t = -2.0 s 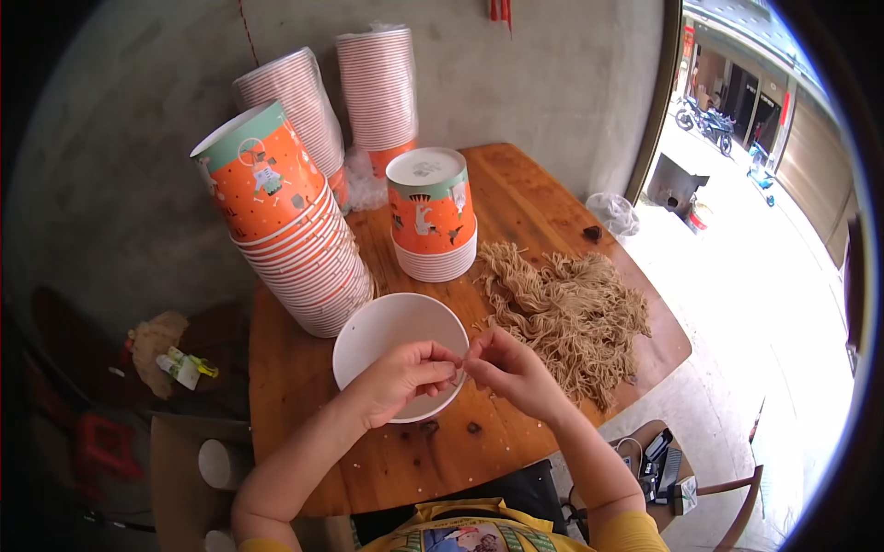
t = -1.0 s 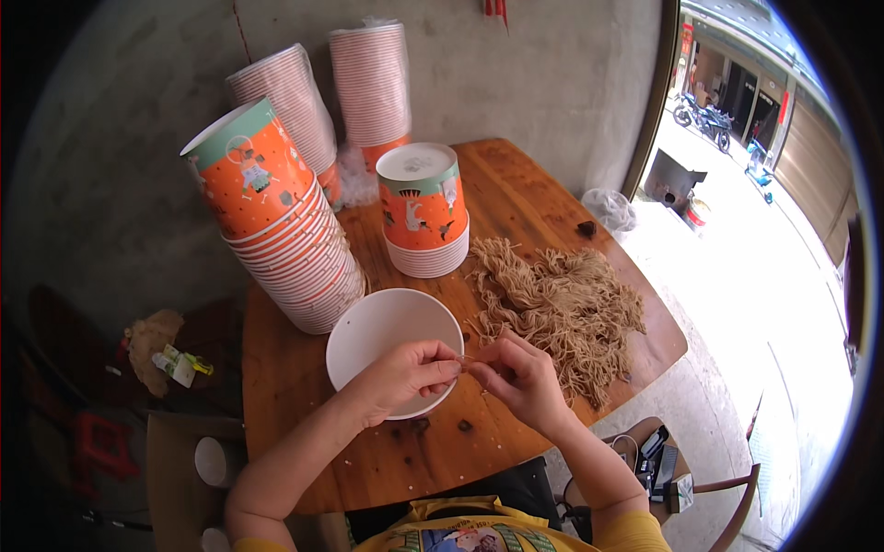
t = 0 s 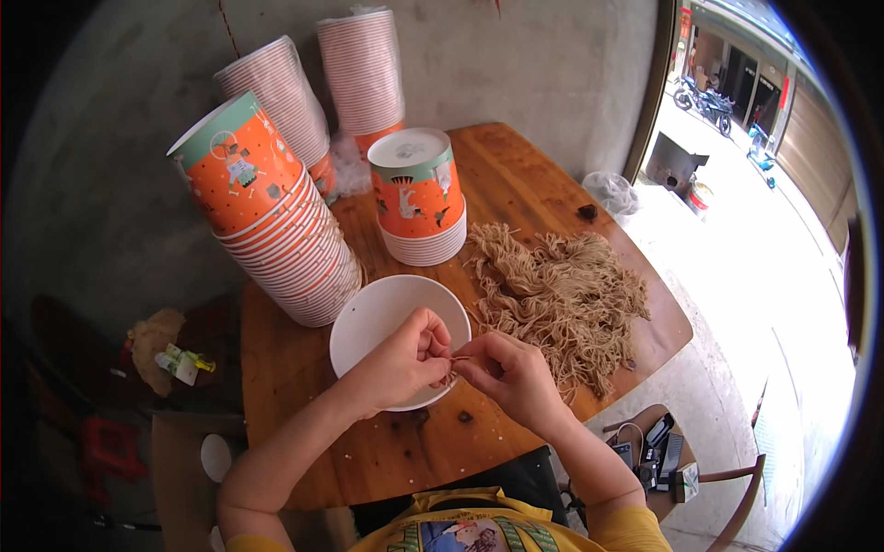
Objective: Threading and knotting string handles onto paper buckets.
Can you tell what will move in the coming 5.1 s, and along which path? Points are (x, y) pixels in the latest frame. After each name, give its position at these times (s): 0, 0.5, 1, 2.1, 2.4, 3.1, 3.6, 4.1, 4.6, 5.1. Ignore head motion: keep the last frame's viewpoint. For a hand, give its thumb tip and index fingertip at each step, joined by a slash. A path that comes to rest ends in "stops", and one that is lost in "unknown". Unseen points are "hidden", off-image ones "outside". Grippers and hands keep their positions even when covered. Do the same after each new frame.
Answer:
left hand: (449, 366)/(447, 344) (449, 377)/(457, 353) (444, 374)/(436, 364) (460, 367)/(456, 350) (457, 362)/(451, 345) (459, 367)/(449, 350) (459, 366)/(449, 348) (445, 374)/(444, 355) (449, 373)/(449, 364) (450, 373)/(444, 358)
right hand: (459, 370)/(467, 358) (459, 369)/(469, 360) (458, 371)/(464, 359) (466, 371)/(473, 368) (475, 376)/(484, 360) (473, 367)/(472, 366) (470, 375)/(473, 368) (476, 377)/(478, 372) (467, 385)/(471, 365) (467, 380)/(472, 366)

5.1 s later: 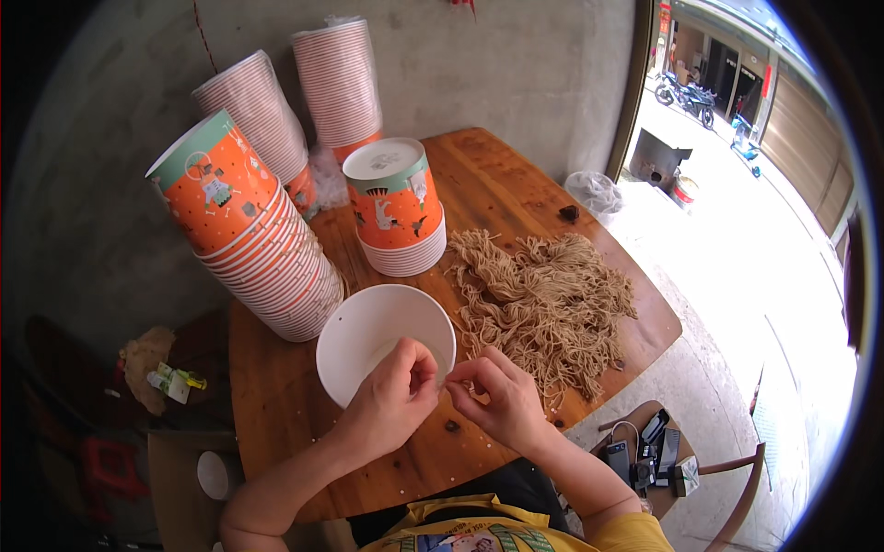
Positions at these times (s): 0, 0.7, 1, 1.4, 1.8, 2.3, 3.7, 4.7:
orange paper bucket with white inside: (384, 342) (389, 341) (386, 339) (386, 341) (390, 344) (384, 363) (407, 379) (376, 372)
piece of tan string: (443, 384) (445, 389) (443, 387) (437, 386) (447, 383) (380, 403) (376, 380) (436, 339)
left hand: (433, 382)/(426, 367) (426, 379)/(424, 368) (418, 376)/(415, 364) (419, 378)/(416, 365) (414, 417)/(409, 399) (376, 406)/(364, 403) (359, 426)/(359, 420) (306, 370)/(316, 361)
right hand: (450, 389)/(454, 375) (459, 400)/(466, 394) (454, 406)/(464, 399) (447, 399)/(454, 385) (473, 378)/(471, 371) (385, 388)/(389, 378) (393, 353)/(407, 346) (559, 300)/(551, 307)

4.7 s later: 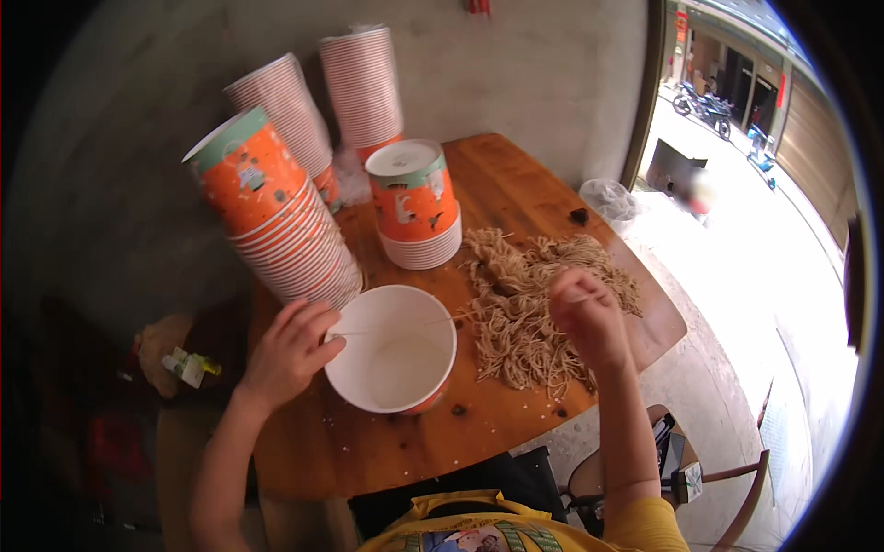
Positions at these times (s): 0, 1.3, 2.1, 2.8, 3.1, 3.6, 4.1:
orange paper bucket with white inside: (391, 351) (397, 343) (410, 340) (407, 344) (393, 347) (386, 347) (393, 346)
piece of tan string: (449, 320) (443, 320) (479, 325) (452, 344) (430, 339) (415, 344) (424, 351)
left hand: (325, 346)/(336, 337) (474, 344)/(481, 343) (469, 347)/(462, 340) (439, 376)/(429, 350) (402, 384)/(412, 351) (398, 387)/(408, 357) (418, 396)/(429, 364)
right hand: (564, 288)/(556, 294) (482, 349)/(485, 339) (504, 342)/(503, 310) (471, 369)/(475, 366) (443, 378)/(444, 367) (428, 381)/(431, 374) (434, 386)/(444, 377)

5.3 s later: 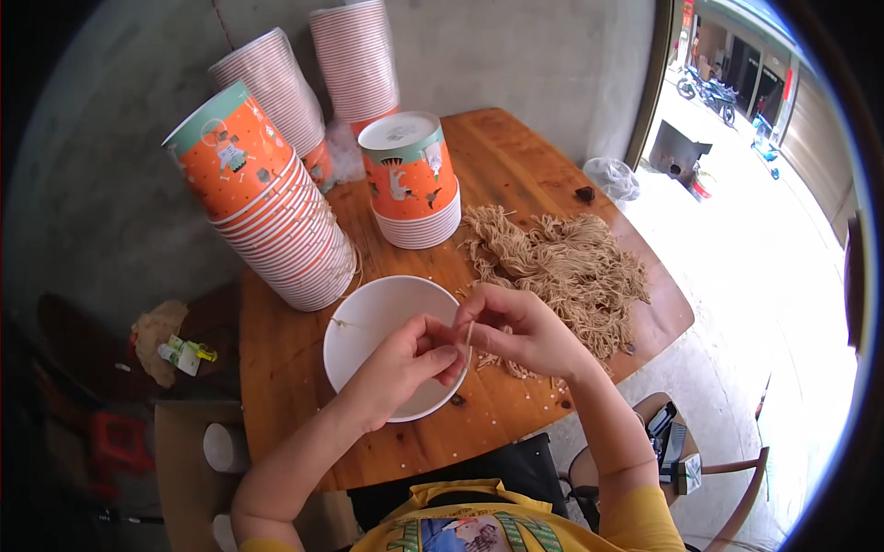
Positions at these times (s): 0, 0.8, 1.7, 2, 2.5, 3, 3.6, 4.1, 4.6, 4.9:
piece of tan string: (466, 335) (456, 295) (475, 352) (474, 353) (470, 352) (466, 346) stops
left hand: (453, 342)/(458, 339) (467, 346)/(472, 354) (469, 348)/(469, 337) (469, 350)/(456, 328) (457, 363)/(450, 339) (453, 348)/(447, 331) (447, 353)/(452, 330) (454, 350)/(448, 342) (450, 348)/(444, 329) (451, 347)/(443, 325)
right hand: (465, 335)/(464, 331) (499, 307)/(477, 285) (493, 351)/(482, 331) (490, 350)/(482, 340) (488, 336)/(486, 328) (466, 360)/(472, 345) (469, 350)/(474, 339) (473, 357)/(478, 346) (467, 350)/(474, 346) (470, 350)/(475, 344)

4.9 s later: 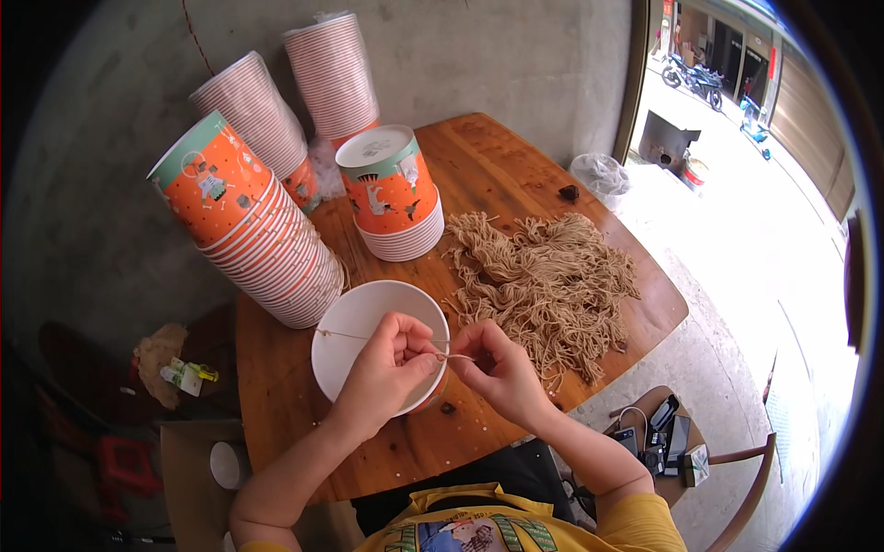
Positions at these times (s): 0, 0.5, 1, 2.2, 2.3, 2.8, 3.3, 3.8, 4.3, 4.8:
orange paper bucket with white inside: (378, 345) (379, 345) (378, 344) (379, 343) (379, 339) (392, 343) (374, 347) (369, 347) (320, 388) (153, 131)
piece of tan string: (443, 353) (440, 348) (440, 347) (445, 342) (446, 341) (434, 345) (372, 373) (379, 368) (379, 326) (227, 127)
left hand: (434, 357)/(425, 336) (434, 354)/(425, 333) (441, 359)/(436, 334) (439, 356)/(429, 344) (438, 359)/(426, 346) (413, 418)/(402, 408) (378, 387)/(370, 388) (377, 405)/(368, 398) (258, 330)/(264, 310) (96, 180)/(106, 118)
right hand: (453, 359)/(458, 352) (453, 359)/(454, 347) (451, 358)/(452, 347) (462, 363)/(459, 347) (465, 362)/(463, 350) (458, 359)/(454, 352) (384, 378)/(382, 369) (392, 344)/(397, 337) (417, 420)/(398, 351) (205, 45)/(214, 64)

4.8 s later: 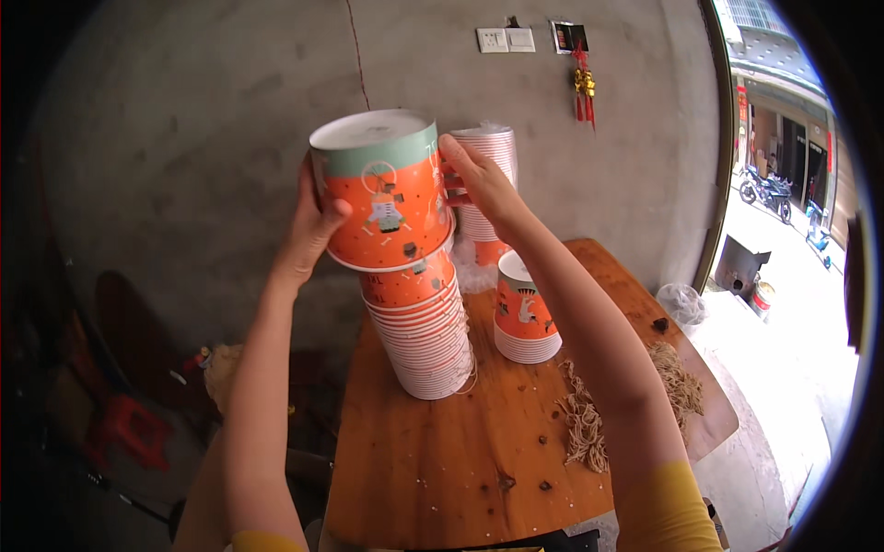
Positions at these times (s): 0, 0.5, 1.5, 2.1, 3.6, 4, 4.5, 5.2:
orange paper bucket with white inside: (383, 190) (397, 240) stops
orange paper bucket with white inside: (525, 297) (529, 293) (551, 227) (594, 297) (500, 409) stops
piece of tan string: hidden hidden hidden hidden (542, 459) (552, 472) (544, 492) (550, 479)
left hand: (335, 208)/(316, 146) (370, 260)/(350, 219) (476, 354)/(475, 335) (549, 372)/(539, 331) (548, 485)/(542, 450) (516, 498)/(520, 497) (511, 497)/(501, 496) (483, 458)/(497, 440)
right hand: (451, 141)/(435, 154) (508, 273)/(524, 239) (550, 214)/(554, 198) (664, 298)/(643, 285) (555, 471)/(552, 464) (573, 469)/(574, 462) (520, 491)/(515, 489) (517, 474)/(524, 474)

